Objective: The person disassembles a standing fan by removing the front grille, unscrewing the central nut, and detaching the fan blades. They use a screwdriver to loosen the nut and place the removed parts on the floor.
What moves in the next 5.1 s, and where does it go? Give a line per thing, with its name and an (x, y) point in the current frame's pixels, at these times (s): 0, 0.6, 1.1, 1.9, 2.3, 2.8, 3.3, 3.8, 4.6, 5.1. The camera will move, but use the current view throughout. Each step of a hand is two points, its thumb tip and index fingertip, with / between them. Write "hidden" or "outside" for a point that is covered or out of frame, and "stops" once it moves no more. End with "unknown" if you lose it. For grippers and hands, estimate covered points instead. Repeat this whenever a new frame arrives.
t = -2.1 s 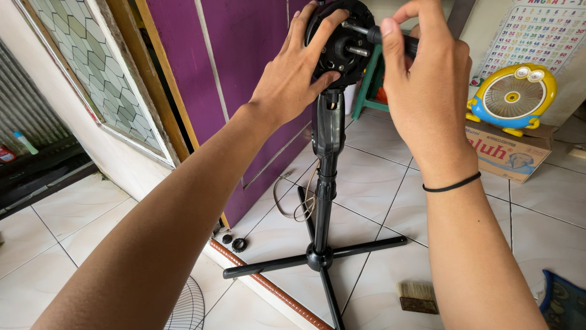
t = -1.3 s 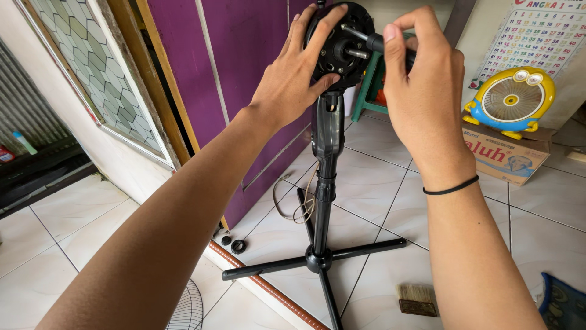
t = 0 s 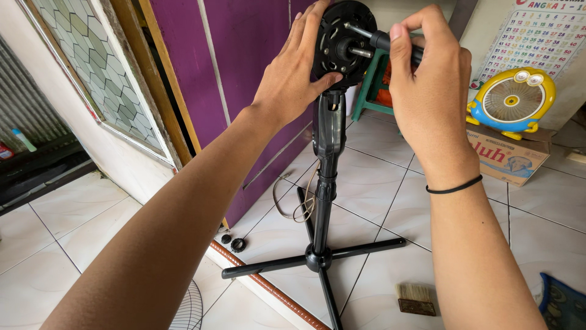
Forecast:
black-handled screwdriver: (382, 40) (382, 37) (384, 36) (381, 37) (381, 35) (375, 37) (378, 40) (382, 31) (372, 33) (376, 32)
right hand: (391, 31)/(402, 32) (393, 34)/(401, 34) (395, 30)/(402, 26) (389, 33)/(398, 27) (387, 36)/(398, 27) (383, 37)/(392, 27) (382, 51)/(369, 17) (385, 39)/(356, 20) (376, 38)/(352, 25) (382, 35)/(359, 21)

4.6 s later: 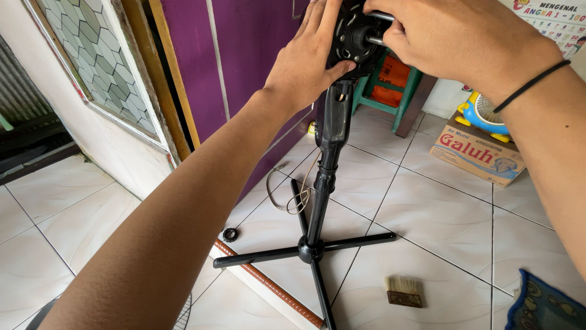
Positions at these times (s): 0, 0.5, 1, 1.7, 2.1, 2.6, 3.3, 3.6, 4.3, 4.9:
black-handled screwdriver: (396, 20) (396, 20) (404, 33) (379, 124) (336, 185) (281, 217) (231, 230) (225, 221) (221, 214) (220, 215)
small silver screw: (366, 12) (366, 13) (367, 14) (369, 80) (327, 154) (269, 193) (218, 215) (213, 211) (210, 211) hidden
left hand: (352, 66)/outside (351, 66)/outside (353, 63)/outside (353, 92)/(347, 59) (318, 178)/(311, 148) (250, 219)/(244, 199) (198, 241)/(185, 220) (197, 237)/(184, 218) (200, 233)/(189, 219) (200, 233)/(191, 220)
right hand: (400, 25)/(375, 11) (402, 24)/(379, 8) (410, 35)/(374, 13) (381, 125)/(375, 87) (335, 187)/(331, 158) (279, 218)/(271, 196) (231, 233)/(222, 217) (226, 223)/(216, 211) (220, 216)/(214, 210) (218, 216)/(211, 211)

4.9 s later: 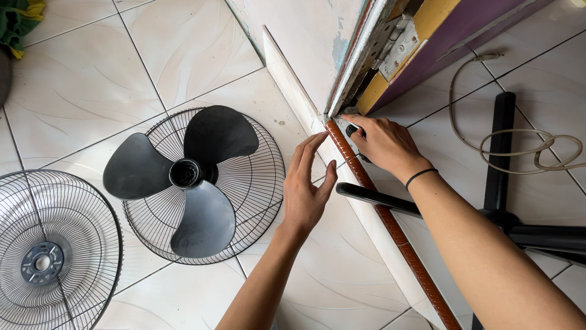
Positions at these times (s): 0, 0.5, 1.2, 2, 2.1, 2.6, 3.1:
black-handled screwdriver: (361, 132) (367, 136) (424, 194) outside outside hidden hidden
left hand: (336, 164)/(327, 134) (338, 166)/(328, 133) (400, 212)/(396, 163) outside unknown
right hand: (359, 134)/(346, 118) (364, 140)/(350, 117) (419, 204)/(413, 188) outside outside unknown

